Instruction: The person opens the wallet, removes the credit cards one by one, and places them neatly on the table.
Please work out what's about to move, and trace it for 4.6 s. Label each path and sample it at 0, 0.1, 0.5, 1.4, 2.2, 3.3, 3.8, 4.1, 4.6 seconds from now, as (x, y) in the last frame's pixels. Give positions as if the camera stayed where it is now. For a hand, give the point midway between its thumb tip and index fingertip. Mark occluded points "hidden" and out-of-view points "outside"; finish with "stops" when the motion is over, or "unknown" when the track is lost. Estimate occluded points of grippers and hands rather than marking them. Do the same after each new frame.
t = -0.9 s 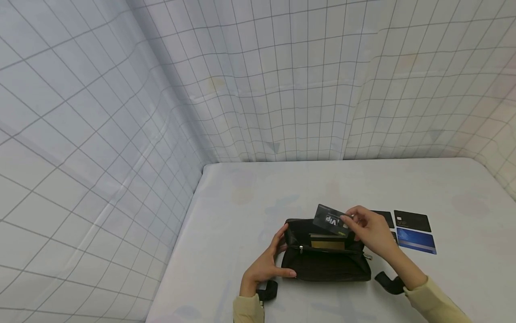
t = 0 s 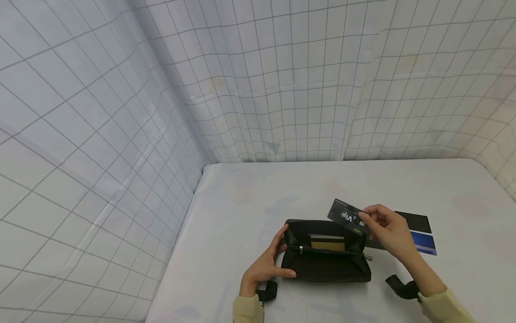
black VIP card: (349, 217) (353, 217) (365, 216) (391, 227) (389, 254) (388, 260) stops
right hand: (352, 216) (355, 215) (368, 214) (393, 224) (387, 247) (391, 254) stops

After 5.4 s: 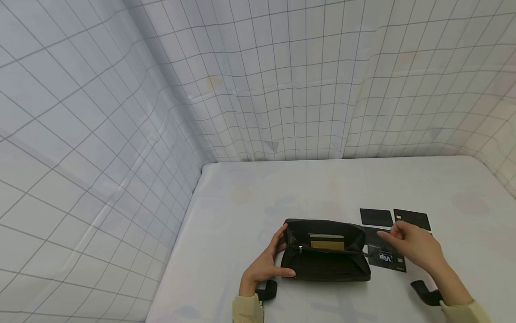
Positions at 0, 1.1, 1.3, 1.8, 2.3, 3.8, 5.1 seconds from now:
right hand: (376, 237) (330, 237) (330, 238) (328, 236) (331, 237) (330, 240) (324, 240)

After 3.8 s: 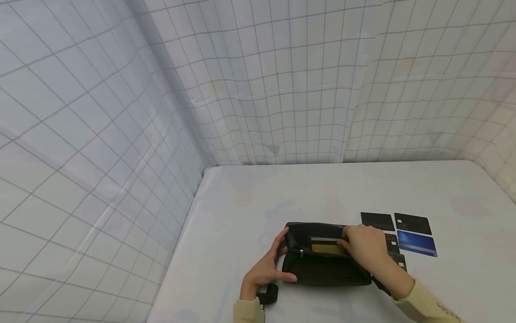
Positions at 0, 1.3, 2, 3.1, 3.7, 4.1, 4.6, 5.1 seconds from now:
yellow card with black stripe: (327, 246) (327, 247) (326, 244) (325, 240) (324, 239) (326, 234) (328, 237) (330, 241)
right hand: (331, 243) (325, 243) (325, 240) (324, 239) (324, 241) (326, 236) (323, 231) (324, 236)

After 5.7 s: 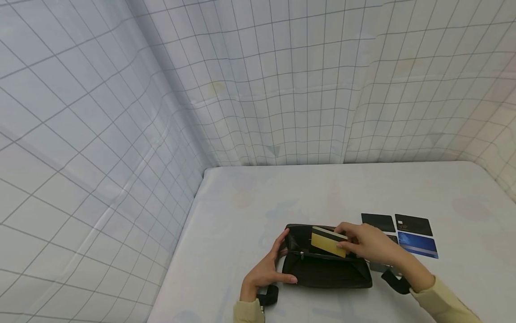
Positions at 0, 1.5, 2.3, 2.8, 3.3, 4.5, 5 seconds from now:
yellow card with black stripe: (330, 241) (345, 230) (367, 225) (387, 226) (407, 236) (435, 265) (434, 264)
right hand: (327, 240) (347, 225) (371, 220) (392, 221) (411, 228) (434, 250) (437, 253)

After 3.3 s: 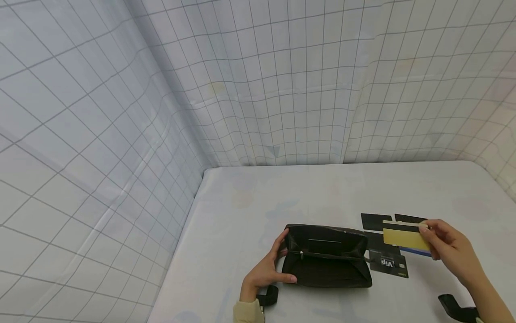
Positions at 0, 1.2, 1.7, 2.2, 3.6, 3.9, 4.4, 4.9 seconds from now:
yellow card with black stripe: (406, 236) (435, 265) (433, 264) (430, 264) stops
right hand: (410, 228) (434, 250) (437, 253) (438, 263) (437, 268) unknown

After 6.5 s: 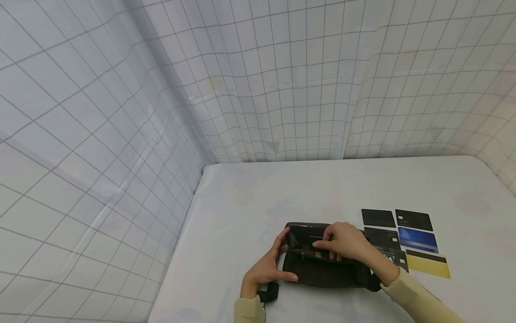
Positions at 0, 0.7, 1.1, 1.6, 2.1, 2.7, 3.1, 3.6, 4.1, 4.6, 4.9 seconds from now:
right hand: (310, 247) (315, 251) (315, 250) (315, 248) (314, 241) (319, 242) (322, 244) (323, 242) (320, 241) stops

